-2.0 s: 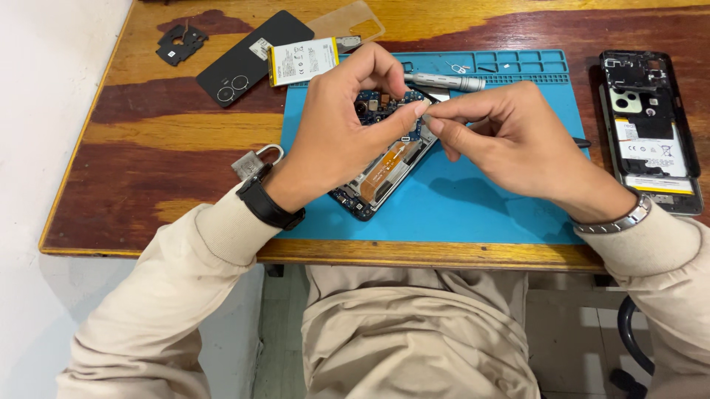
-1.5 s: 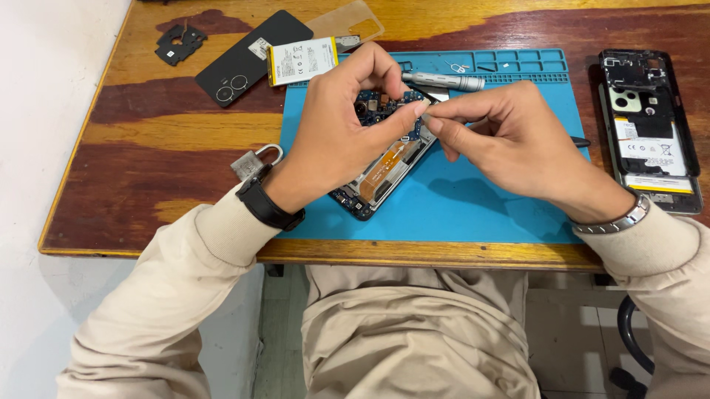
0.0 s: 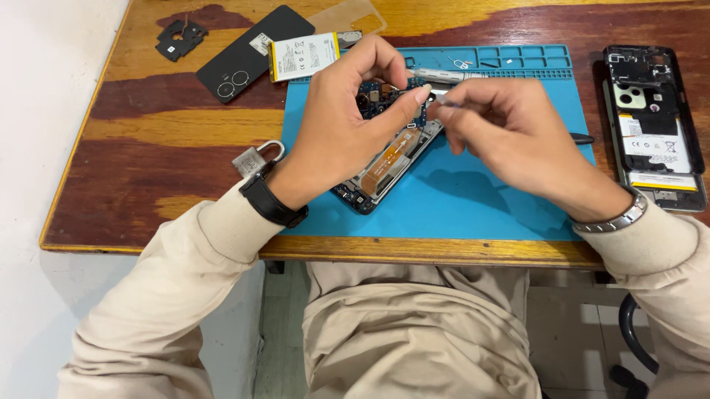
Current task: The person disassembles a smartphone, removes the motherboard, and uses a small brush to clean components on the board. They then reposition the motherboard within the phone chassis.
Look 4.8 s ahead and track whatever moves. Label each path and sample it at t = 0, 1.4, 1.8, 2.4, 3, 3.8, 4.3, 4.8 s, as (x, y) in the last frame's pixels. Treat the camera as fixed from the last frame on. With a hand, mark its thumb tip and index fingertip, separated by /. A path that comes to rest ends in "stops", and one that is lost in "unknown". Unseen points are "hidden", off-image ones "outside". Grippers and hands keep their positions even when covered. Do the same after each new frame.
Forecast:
blue phone motherboard: (392, 102) (392, 105) (391, 103) (391, 104) (392, 107) (399, 109) (415, 120) (439, 122)
blue pry tool with metal tip: (447, 104) (437, 112) (430, 120) (432, 115) (433, 115) (438, 110) (468, 94) (486, 90)
left hand: (424, 96)/(398, 81) (422, 109)/(403, 90) (420, 105)/(401, 88) (421, 107)/(400, 87) (418, 110)/(398, 93) (415, 118)/(411, 79) (433, 133)/(426, 53) (407, 109)/(387, 113)
right hand: (443, 113)/(438, 127) (440, 119)/(437, 134) (436, 123)/(440, 143) (436, 121)/(446, 149) (433, 126)/(433, 141) (445, 111)/(443, 120) (443, 117)/(437, 113) (463, 110)/(454, 103)

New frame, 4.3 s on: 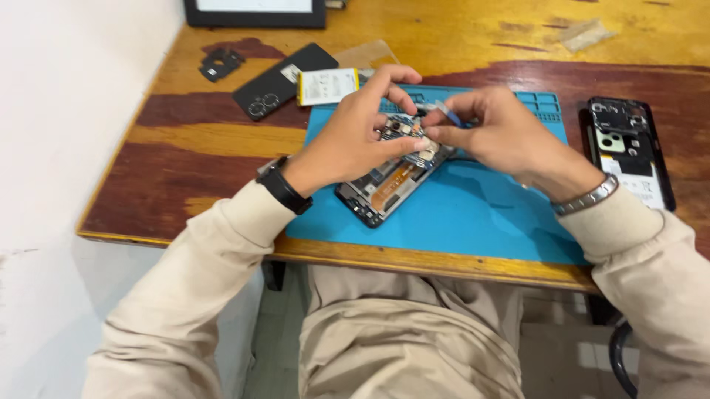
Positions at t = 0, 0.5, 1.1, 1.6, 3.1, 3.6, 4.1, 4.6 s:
blue phone motherboard: (408, 135) (429, 140) (427, 135) (419, 123) (415, 123) (419, 123) (416, 126) (413, 123)
phone chassis with orange flex cable: (393, 174) (393, 174) (395, 171) (394, 164) (386, 165) (385, 164) stops
blue pry tool with metal tip: (451, 116) (467, 114) (463, 115) (461, 116) (457, 106) stops
left hand: (422, 145)/(417, 82) (402, 126)/(386, 130) (414, 168)/(383, 134) (405, 132)/(381, 132) (411, 144)/(405, 95) (410, 161)/(400, 140) (408, 156)/(401, 146) (408, 157)/(398, 148)
right hand: (432, 134)/(427, 131) (449, 130)/(441, 124) (449, 129)/(438, 122) (442, 126)/(443, 114) (435, 113)/(440, 107) (440, 113)/(440, 112) (438, 122)/(437, 116) (435, 117)/(442, 116)

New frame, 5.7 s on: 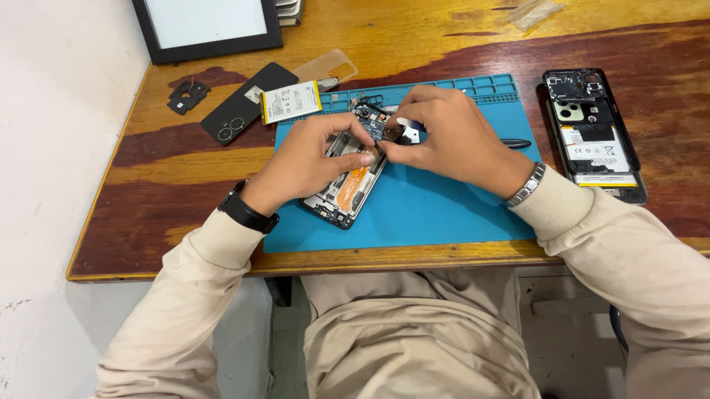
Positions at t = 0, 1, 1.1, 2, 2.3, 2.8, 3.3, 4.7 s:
blue phone motherboard: (377, 124) (378, 118) (377, 119) (369, 117) (361, 116) (358, 118) (361, 125) (413, 218)
phone chassis with orange flex cable: (349, 170) (354, 166) (354, 166) (361, 168) (357, 165) (357, 165) (359, 173) (368, 221)
blue pry tool with metal tip: (404, 135) (413, 132) (413, 129) (418, 130) hidden hidden hidden hidden
left hand: (374, 160)/(367, 148) (370, 159)/(367, 148) (375, 145)/(372, 136) (362, 126)/(368, 118) (357, 121)/(362, 113) (352, 111)/(361, 108) (355, 120)/(363, 104) (409, 195)/(429, 142)
right hand: (388, 150)/(392, 127) (384, 147)/(387, 122) (383, 149)/(387, 121) (386, 128)/(394, 101) (393, 123)/(392, 99) (385, 155)/(374, 135) (381, 141)/(381, 101) (433, 119)/(427, 92)

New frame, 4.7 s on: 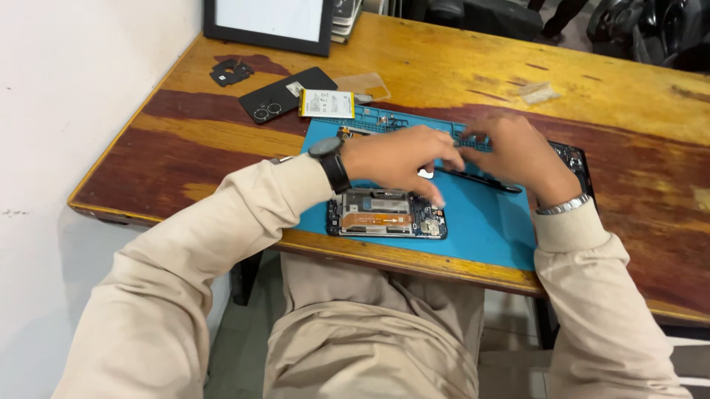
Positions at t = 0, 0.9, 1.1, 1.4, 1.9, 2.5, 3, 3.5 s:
small black brush: (479, 180) (437, 219) (433, 208) (434, 202) (447, 204) (437, 198) stops
left hand: (441, 210)/(463, 169) (382, 254)/(401, 201) (383, 252)/(404, 198) (386, 250)/(406, 195) (399, 191)/(419, 177) stops
right hand: (463, 153)/(461, 130) (453, 218)/(451, 223) (451, 206)/(474, 216) (440, 202)/(462, 210) (456, 202)/(486, 207) (448, 198)/(469, 201) (444, 198)/(466, 201) (441, 201)/(459, 200)

